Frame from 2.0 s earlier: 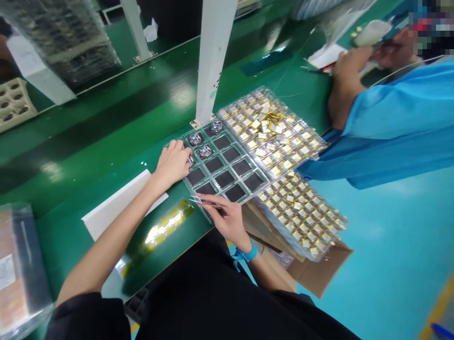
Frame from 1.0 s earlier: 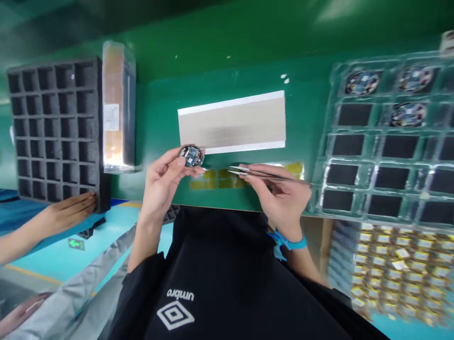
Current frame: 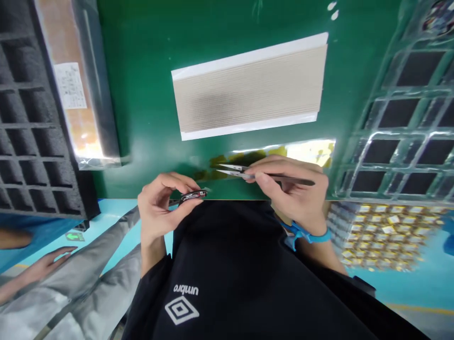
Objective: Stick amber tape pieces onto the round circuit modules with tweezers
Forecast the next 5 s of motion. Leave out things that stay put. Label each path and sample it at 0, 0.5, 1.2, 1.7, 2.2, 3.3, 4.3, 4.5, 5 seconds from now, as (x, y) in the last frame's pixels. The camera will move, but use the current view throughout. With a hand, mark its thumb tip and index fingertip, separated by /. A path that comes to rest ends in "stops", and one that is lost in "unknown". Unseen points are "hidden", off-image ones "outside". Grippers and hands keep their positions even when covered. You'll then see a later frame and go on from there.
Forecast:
round circuit module: (192, 195) (225, 184) (229, 186) (228, 187) (223, 184) (226, 186) (225, 185) (217, 184) (217, 176)
white-tipped metal tweezers: (266, 176) (276, 166) (276, 159) (288, 152) (285, 158) (272, 162) (279, 158) (272, 162) (275, 159)
left hand: (206, 200)/(194, 194) (221, 183)/(222, 188) (222, 182)/(225, 190) (223, 187)/(227, 192) (220, 183)/(228, 182) (221, 181)/(228, 182) (221, 183)/(227, 183) (214, 182)/(221, 181) (211, 176)/(219, 172)
right hand: (253, 171)/(244, 177) (258, 158)/(255, 168) (255, 153)/(246, 156) (269, 149)/(257, 155) (256, 154)/(255, 161) (242, 160)/(241, 164) (248, 155)/(249, 160) (243, 158)/(245, 163) (248, 156)/(247, 160)

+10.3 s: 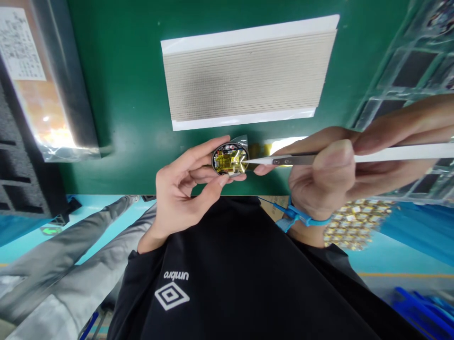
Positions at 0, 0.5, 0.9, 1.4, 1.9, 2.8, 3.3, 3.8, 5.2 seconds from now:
round circuit module: (230, 159) (226, 160) (211, 163) (217, 161) (221, 156) (187, 150) (184, 155) (194, 158) (169, 134)
white-tipped metal tweezers: hidden hidden (372, 143) (255, 151) (251, 150) (219, 132) (317, 113) hidden (222, 118)
amber tape piece: hidden (227, 162) (214, 165) (217, 164) (222, 160) (187, 153) (183, 156) (193, 161) hidden
left hand: (232, 179)/(239, 136) (233, 168)/(228, 145) (213, 159)/(203, 154) (221, 165)/(211, 145) (221, 167)/(218, 139) (194, 163)/(188, 125) (185, 165)/(180, 130) (175, 168)/(184, 134) (174, 136)/(176, 130)

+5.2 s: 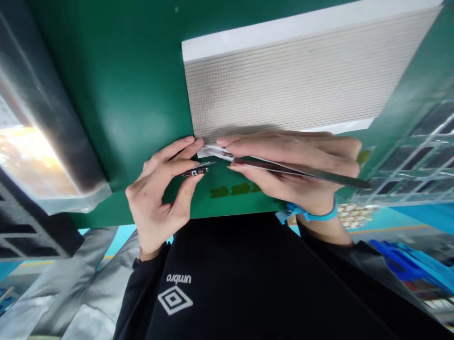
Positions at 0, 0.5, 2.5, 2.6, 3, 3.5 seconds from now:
round circuit module: (196, 170) (198, 169) (235, 196) stops
white-tipped metal tweezers: (287, 168) (288, 165) (418, 272) hidden hidden hidden
left hand: (200, 168)/(208, 167) (202, 168)/(208, 166) (256, 190)/(222, 194) (247, 182)/(220, 190) (241, 185)/(222, 197) (238, 185)/(221, 190)
right hand: (230, 162)/(212, 165) (228, 158)/(212, 155) (346, 231)/(261, 214) (340, 261)/(274, 245) (311, 259)/(274, 243) (307, 245)/(279, 242)

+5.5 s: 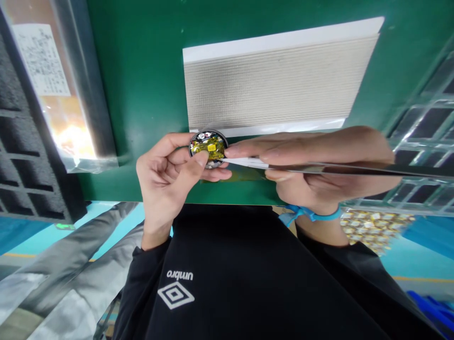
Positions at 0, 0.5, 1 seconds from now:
round circuit module: (209, 148) (209, 150) (191, 142)
amber tape piece: (210, 148) (210, 150) (191, 142)
left hand: (215, 148)/(202, 143) (215, 148)/(201, 144) (195, 146)/(187, 139)

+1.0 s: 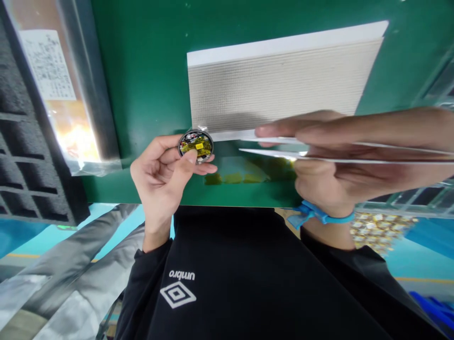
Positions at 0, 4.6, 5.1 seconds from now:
round circuit module: (196, 145) (257, 203) (256, 198)
amber tape piece: (196, 146) (255, 203) (255, 199)
left hand: (201, 150)/(192, 143) (270, 205)/(275, 204) (269, 200)/(291, 200)
right hand: (337, 160)/(266, 153) (341, 215)/(322, 205) unknown

